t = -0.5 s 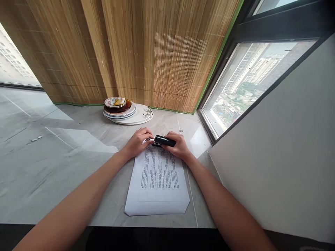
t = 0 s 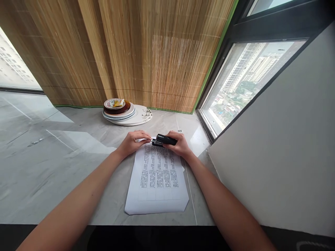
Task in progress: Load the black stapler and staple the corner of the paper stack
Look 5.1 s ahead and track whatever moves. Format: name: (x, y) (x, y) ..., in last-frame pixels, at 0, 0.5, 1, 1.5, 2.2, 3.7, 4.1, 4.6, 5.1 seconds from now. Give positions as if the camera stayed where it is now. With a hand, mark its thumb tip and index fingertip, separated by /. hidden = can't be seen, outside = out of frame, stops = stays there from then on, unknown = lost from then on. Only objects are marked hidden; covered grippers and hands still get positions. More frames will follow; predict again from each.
black stapler: (164, 140) (160, 146) (150, 156) (169, 156) (169, 156) (177, 138) (176, 138) (174, 141) (170, 141)
printed paper stack: (157, 178) (157, 178) (157, 178) (157, 178) (157, 178) (150, 185) (141, 191) (138, 192) (138, 192)
left hand: (151, 142)/(153, 140) (155, 148)/(153, 141) (145, 131)/(146, 134) (131, 122)/(133, 128) (121, 121)/(121, 129) (154, 149)/(163, 145) (152, 153)/(165, 151) stops
right hand: (163, 145)/(163, 140) (159, 151)/(159, 147) (150, 160)/(152, 156) (172, 133)/(172, 131) (148, 143)/(147, 134) (175, 138)/(171, 132) (173, 139)/(168, 132) (170, 142)/(164, 135) (168, 140)/(162, 136)

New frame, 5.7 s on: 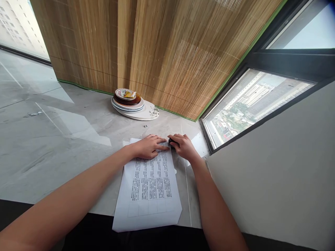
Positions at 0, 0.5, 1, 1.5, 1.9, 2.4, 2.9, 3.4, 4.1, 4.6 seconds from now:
black stapler: (174, 143) (173, 143) (174, 142) (175, 137) (152, 151) (161, 152) (161, 143) (161, 135) (163, 150) (157, 154)
printed paper stack: (149, 186) (149, 186) (149, 186) (156, 178) stops
left hand: (157, 151)/(169, 151) (157, 151)/(169, 151) (156, 151)/(169, 151) (152, 136)/(158, 139) (144, 127)/(148, 129) (150, 131)/(155, 132) (149, 124)/(153, 124) (149, 123)/(156, 128) (149, 125)/(153, 120) (163, 139)/(159, 131)
right hand: (172, 142)/(167, 139) (172, 142)/(168, 141) (172, 145)/(168, 138) (171, 141)/(173, 138) (153, 157)/(153, 151) (170, 157)/(161, 148) (161, 148)/(157, 142) (164, 140)/(155, 136) (163, 153)/(159, 146) (159, 141)/(156, 139)

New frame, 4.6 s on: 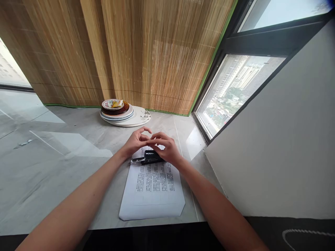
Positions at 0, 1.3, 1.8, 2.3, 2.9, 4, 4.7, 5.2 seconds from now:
black stapler: (151, 158) (160, 143) (158, 141) (162, 139) (160, 142) (149, 150) (167, 158) (167, 158)
left hand: (154, 141)/(151, 134) (136, 128)/(138, 129) (140, 128)/(140, 126) (150, 138)/(149, 132) (150, 147)/(152, 143) (130, 125)/(135, 129) (117, 120)/(116, 130) (110, 121)/(110, 131)
right hand: (151, 144)/(147, 143) (157, 147)/(157, 140) (158, 144)/(157, 137) (159, 143)/(159, 136) (159, 145)/(157, 140) (149, 154)/(147, 146) (166, 141)/(166, 135) (143, 145)/(140, 138)

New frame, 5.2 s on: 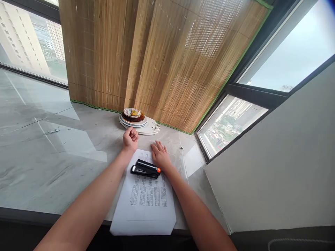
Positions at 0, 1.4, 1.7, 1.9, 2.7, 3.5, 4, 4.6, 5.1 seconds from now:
black stapler: (146, 169) (160, 165) (168, 157) (187, 150) (182, 156) (178, 156) (178, 156) (184, 149) (164, 163)
printed paper stack: (147, 194) (147, 194) (147, 194) (161, 191) (161, 198) (162, 197) (162, 197) (166, 189) (167, 187)
left hand: (133, 126)/(131, 134) (160, 144)/(153, 148) (159, 153)/(159, 152) (158, 153)/(159, 154) (163, 164)/(176, 162) (164, 165)/(177, 162) (163, 164)/(176, 162) (165, 156)/(169, 157) (158, 144)/(161, 144)
right hand: (152, 152)/(150, 146) (163, 159)/(160, 154) (171, 160)/(168, 150) (190, 153)/(187, 145) (179, 154)/(175, 148) (177, 154)/(173, 150) (175, 155)/(171, 154) (183, 151)/(185, 149) (175, 159)/(168, 159)

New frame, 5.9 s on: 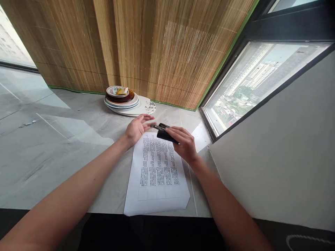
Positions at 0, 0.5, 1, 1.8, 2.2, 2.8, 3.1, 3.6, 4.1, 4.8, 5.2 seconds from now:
black stapler: (167, 133) (172, 130) (160, 150) (160, 149) (160, 149) (170, 133) (168, 134) (166, 135) (172, 136) (159, 142) (171, 150)
left hand: (145, 116)/(151, 118) (148, 122)/(152, 122) (157, 130)/(161, 122) (135, 123)/(139, 118) (134, 125)/(138, 123) (151, 121)/(152, 119) (158, 132)/(160, 130) (160, 136)/(161, 136) (159, 136)/(163, 133) (141, 117)/(145, 120) (138, 117)/(140, 119)
right hand: (171, 137)/(163, 131) (172, 134)/(169, 127) (162, 143)/(156, 136) (179, 131)/(178, 127) (181, 125)/(179, 126) (169, 135)/(169, 127) (167, 136)/(166, 128) (165, 137)/(164, 130) (170, 138)/(169, 131) (158, 145)/(158, 137) (177, 129)/(175, 128)

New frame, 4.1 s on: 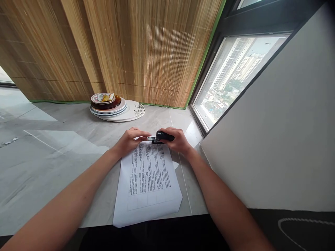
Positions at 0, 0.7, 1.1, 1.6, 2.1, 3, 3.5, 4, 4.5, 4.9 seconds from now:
black stapler: (163, 137) (149, 145) (163, 152) (163, 152) (163, 152) (177, 130) (168, 134) (166, 134) stops
printed paper stack: (147, 181) (147, 181) (147, 181) (147, 181) (147, 181) (144, 181) (144, 185) stops
left hand: (148, 139)/(152, 135) (129, 122)/(133, 124) (126, 122)/(128, 124) (98, 119)/(96, 125) (136, 130)/(135, 135) (144, 142)/(154, 140) (147, 147)/(161, 143) stops
right hand: (160, 140)/(158, 133) (148, 148)/(147, 140) (167, 130)/(166, 129) (118, 144)/(119, 133) (151, 140)/(147, 133) (177, 131)/(172, 124) (166, 136)/(159, 129) (164, 135)/(158, 131) (163, 136)/(157, 132) (163, 137)/(157, 137)

